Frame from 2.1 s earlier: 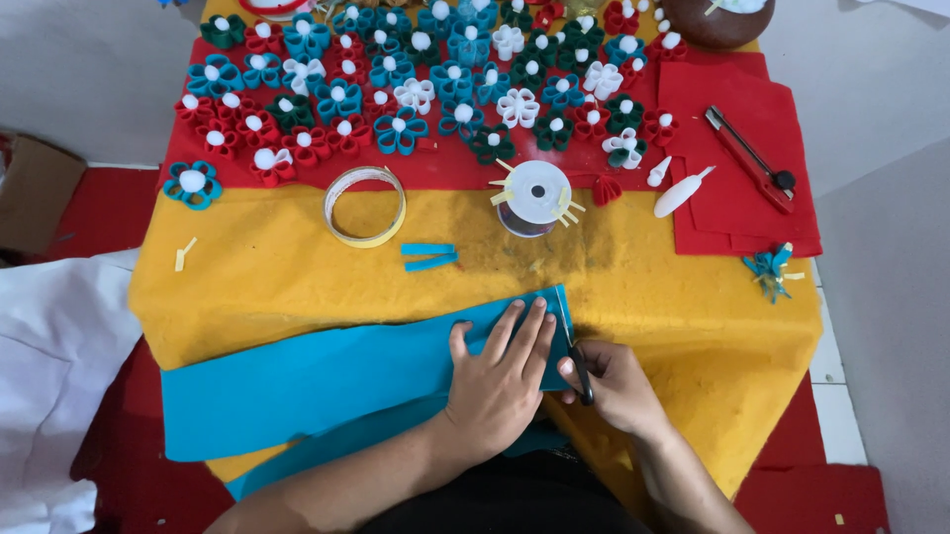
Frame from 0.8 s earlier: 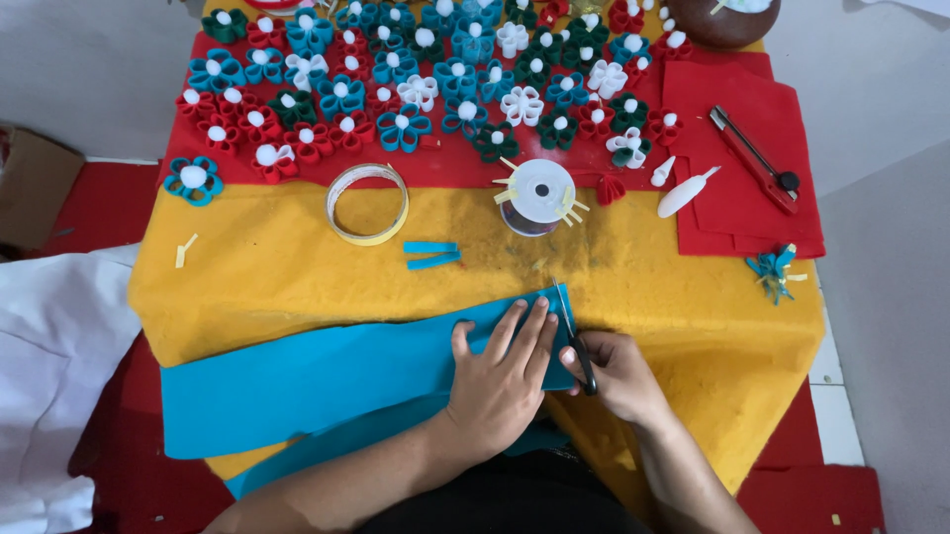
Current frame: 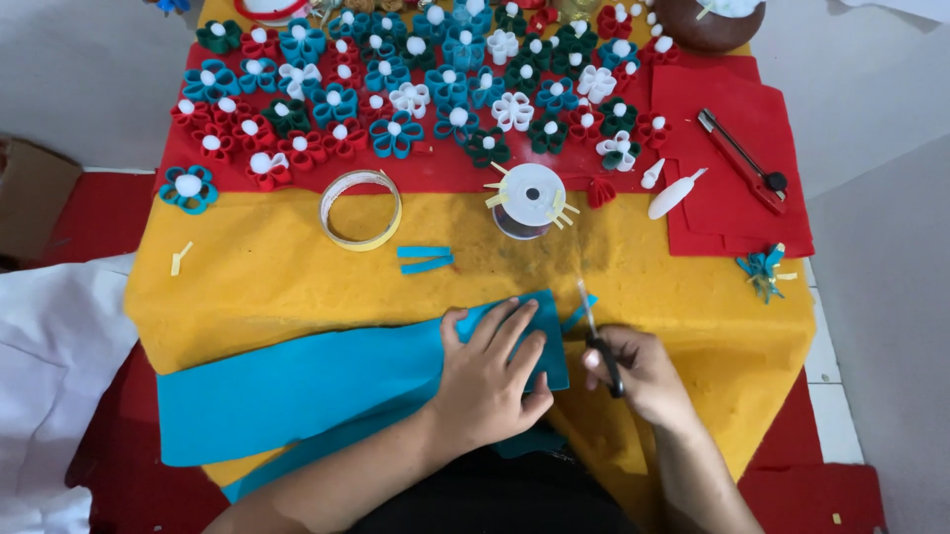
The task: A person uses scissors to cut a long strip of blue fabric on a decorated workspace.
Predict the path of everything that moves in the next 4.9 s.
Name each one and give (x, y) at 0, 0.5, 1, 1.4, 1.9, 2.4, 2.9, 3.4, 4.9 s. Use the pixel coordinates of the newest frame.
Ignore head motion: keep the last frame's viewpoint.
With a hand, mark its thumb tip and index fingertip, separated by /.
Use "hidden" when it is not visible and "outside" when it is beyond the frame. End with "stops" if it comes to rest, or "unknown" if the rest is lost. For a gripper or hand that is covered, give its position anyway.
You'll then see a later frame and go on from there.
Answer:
black-handled scissors: (597, 338) (644, 314) (669, 331) (760, 317) (719, 307) (689, 332) (678, 359) (678, 357) (687, 379)
thin blue felt strip: (580, 311) (580, 311) (586, 342) (633, 344) (621, 354) (588, 361) (590, 362) (585, 361) (579, 362)
left hand: (539, 376)/(537, 343) (575, 327)/(565, 300) (591, 352)/(580, 342) (585, 369)/(571, 365) (549, 319)/(608, 323) (584, 394)/(592, 374) (584, 376)/(572, 371) (575, 367)/(559, 362) (557, 370)/(567, 362)
right hand: (584, 355)/(592, 377) (631, 323)/(606, 332) (597, 352)/(624, 320) (679, 304)/(707, 296) (665, 328)/(672, 305) (622, 343)/(656, 361) (605, 360)/(627, 344) (606, 379)/(628, 348) (608, 370)/(638, 357)

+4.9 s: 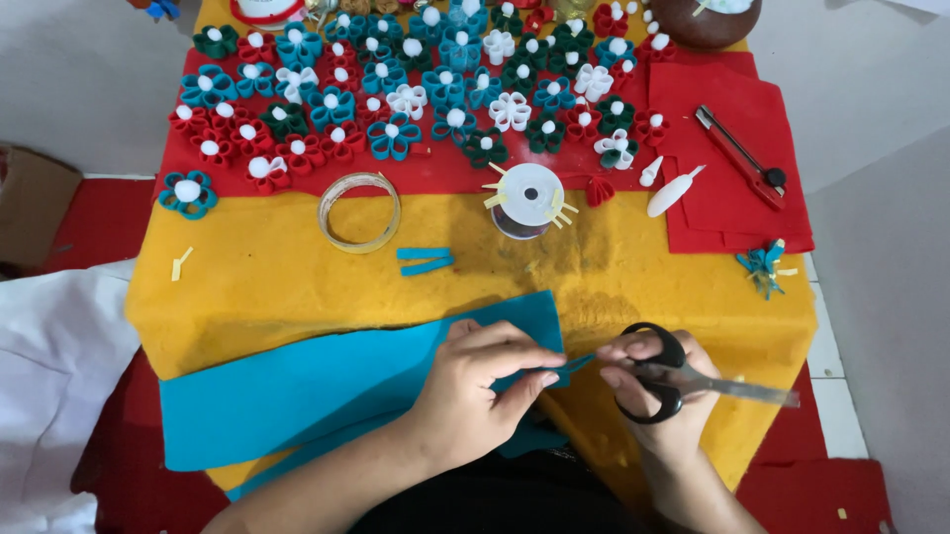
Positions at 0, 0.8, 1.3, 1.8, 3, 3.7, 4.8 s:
black-handled scissors: (684, 380) (671, 371) (682, 391) (679, 396) (682, 401) (682, 375) (606, 393)
thin blue felt strip: (576, 363) (571, 381) (582, 378) (583, 379) (578, 381) (562, 368) (530, 349)
left hand: (553, 372)/(564, 364) (595, 401)/(578, 374) (571, 389)/(566, 381) (580, 386)/(569, 384) (574, 386)/(563, 386) (582, 401)/(580, 366) (552, 362)/(555, 360)
right hand: (605, 371)/(635, 358) (593, 379)/(619, 360) (596, 384)/(630, 371) (591, 384)/(626, 374) (592, 399)/(629, 380) (598, 370)/(630, 360) (576, 444)/(621, 414)

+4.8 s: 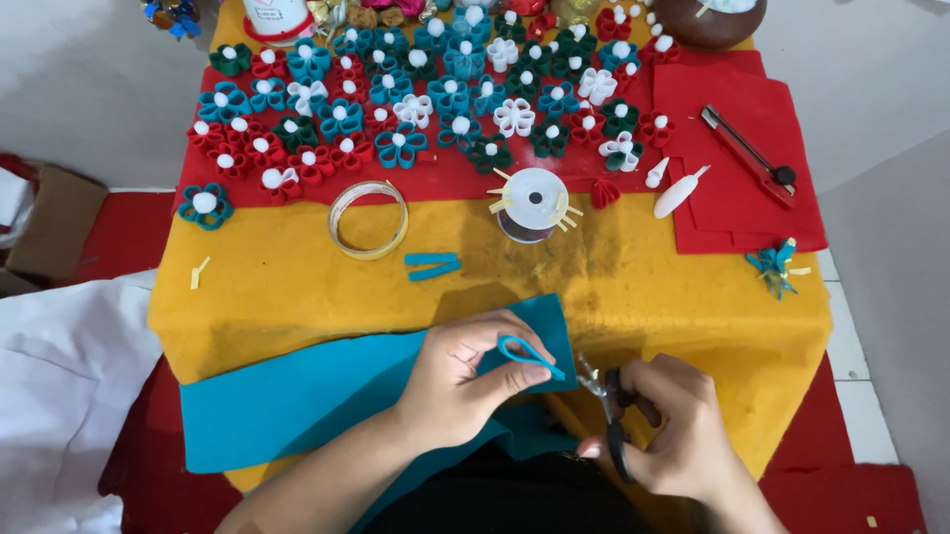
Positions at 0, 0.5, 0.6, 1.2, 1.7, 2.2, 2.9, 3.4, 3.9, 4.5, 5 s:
black-handled scissors: (607, 398) (595, 405) (594, 405) (599, 405) (602, 407) (606, 407) (763, 319) (660, 394) (641, 401) (621, 408) (613, 413)
thin blue felt strip: (528, 355) (536, 371) (535, 371) (542, 372) (540, 376) (539, 377) (537, 355) (564, 363) (562, 351) (548, 359) (554, 373)
left hand: (550, 367)/(553, 365) (561, 383)/(561, 374) (563, 383)/(561, 374) (569, 386)/(569, 374) (568, 390)/(567, 379) (569, 394)/(567, 377) (560, 372)/(559, 361) (583, 381)/(578, 381) (553, 362)/(560, 321) (550, 347)/(555, 341) (545, 340)/(551, 339)
right hand: (577, 448)/(624, 418) (562, 445)/(621, 411) (562, 445)/(622, 415) (563, 447)/(622, 408) (568, 449)/(627, 419) (573, 443)/(652, 436) (832, 350)/(679, 344) (587, 395)/(614, 384) (575, 387)/(598, 376) (563, 385)/(585, 379) (559, 393)/(580, 377)

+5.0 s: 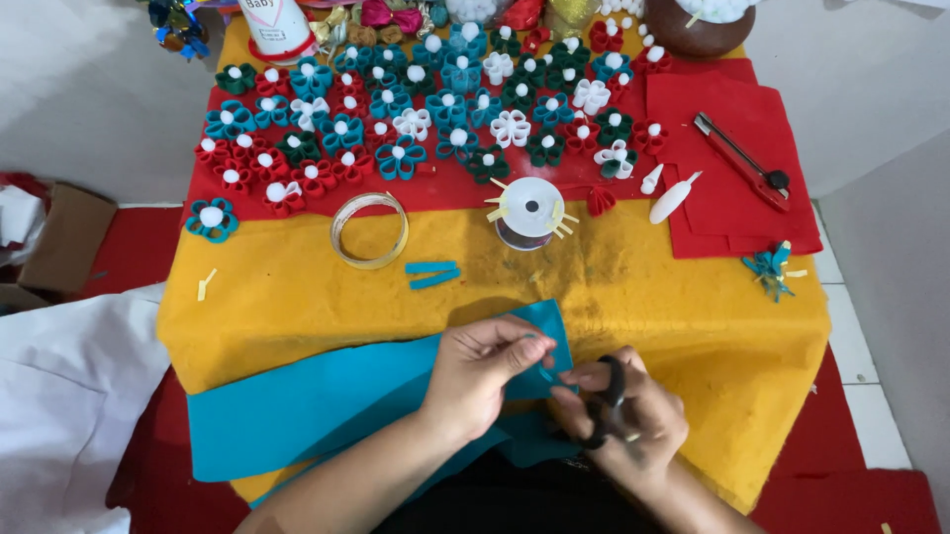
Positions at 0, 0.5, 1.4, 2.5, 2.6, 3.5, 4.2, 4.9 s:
black-handled scissors: (610, 415) (645, 415) (704, 420) (688, 384) (689, 386) (596, 422) (602, 442) (704, 442)
thin blue felt strip: (552, 377) (566, 388) (583, 383) (585, 380) (586, 381) (543, 344) (569, 407) (538, 380)
left hand: (543, 344)/(549, 343) (568, 383)/(579, 346) (550, 377)/(548, 339) (564, 391)/(564, 380) (565, 394)/(565, 380) (524, 351)/(526, 320) (543, 403)/(549, 373) (506, 380)/(510, 352)
right hand: (557, 396)/(577, 380) (576, 408)/(605, 392) (623, 386)/(654, 392) (608, 378)/(637, 369) (609, 377)/(639, 370) (629, 471)/(550, 442) (632, 504)/(531, 406) (722, 497)/(644, 477)

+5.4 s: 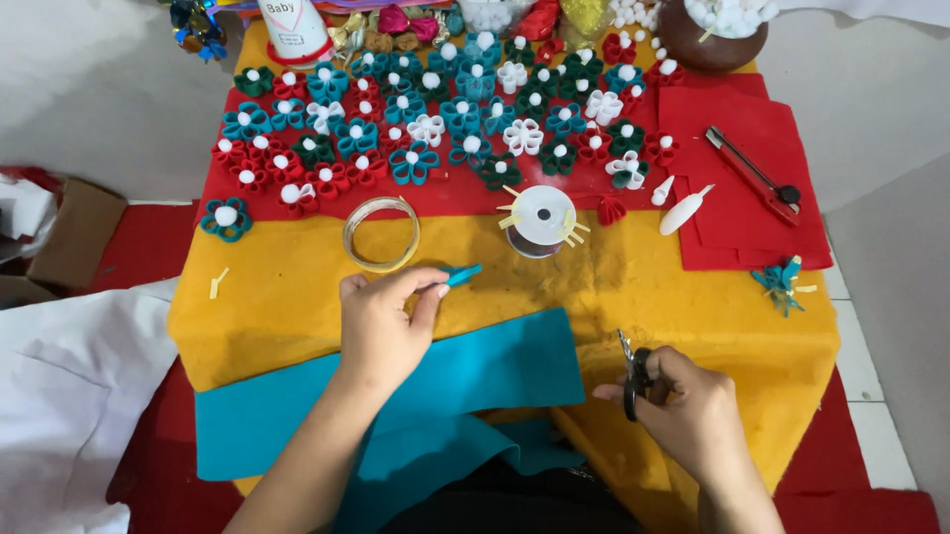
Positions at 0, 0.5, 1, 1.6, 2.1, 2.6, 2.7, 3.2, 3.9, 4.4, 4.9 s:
black-handled scissors: (634, 371) (623, 395) (639, 388) (633, 360) (653, 369) (598, 413) (597, 411) (598, 407) (598, 396) stops
long blue felt sheet: (389, 395) (389, 395) (389, 395) (387, 398) (391, 388) (395, 383) (396, 383) (398, 385) (387, 382) (390, 375) (395, 373)
thin blue felt strip: (462, 276) (452, 262) (444, 262) stops
left hand: (444, 287)/(446, 282) (438, 258)/(444, 260) (421, 254)/(424, 254) (515, 362)/(502, 340) (505, 350)/(516, 322) (486, 343)/(501, 331) (491, 351)/(505, 333) (500, 358)/(514, 338) (556, 371)/(560, 296) (552, 372)/(556, 367) (556, 354)/(557, 356)
right hand: (602, 392)/(655, 395) (591, 420)/(630, 414) (601, 414)/(656, 418) (606, 378)/(623, 380) (624, 402)/(637, 371) (601, 441)/(562, 420) (603, 440)/(562, 421) (601, 438)/(568, 418) (596, 418)/(588, 426) stops

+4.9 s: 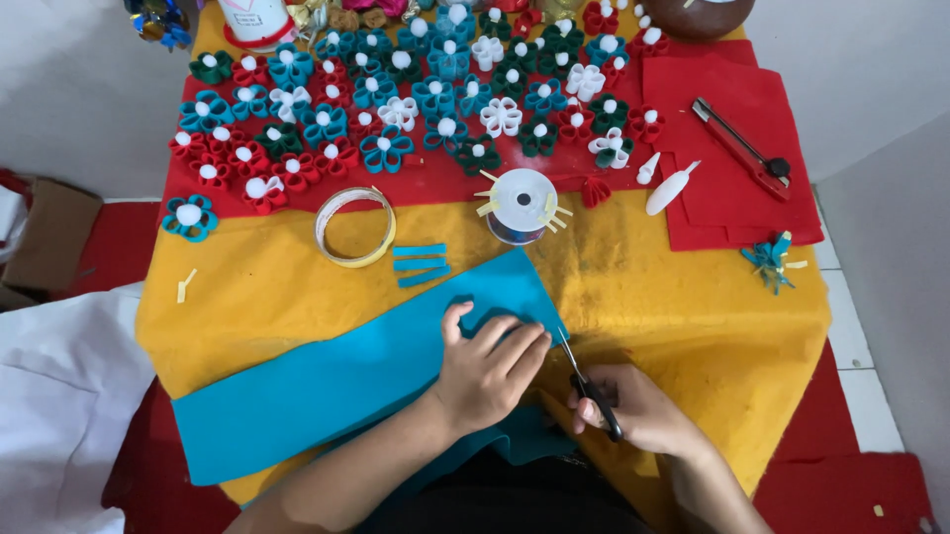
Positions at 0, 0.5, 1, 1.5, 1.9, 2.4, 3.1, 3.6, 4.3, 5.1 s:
left hand: (543, 340)/(543, 342) (551, 354)/(549, 361) (554, 358)/(555, 363) (555, 359)/(558, 364) (557, 361)/(559, 368) (554, 362)/(558, 368) (549, 346)/(547, 361) (549, 356)/(549, 370) (552, 351)/(550, 367) (551, 360)/(552, 374)
right hand: (579, 406)/(572, 413) (579, 414)/(566, 418) (573, 411)/(568, 423) (578, 416)/(565, 427) (578, 421)/(573, 443) (576, 423)/(578, 450) (574, 424)/(584, 452) stops

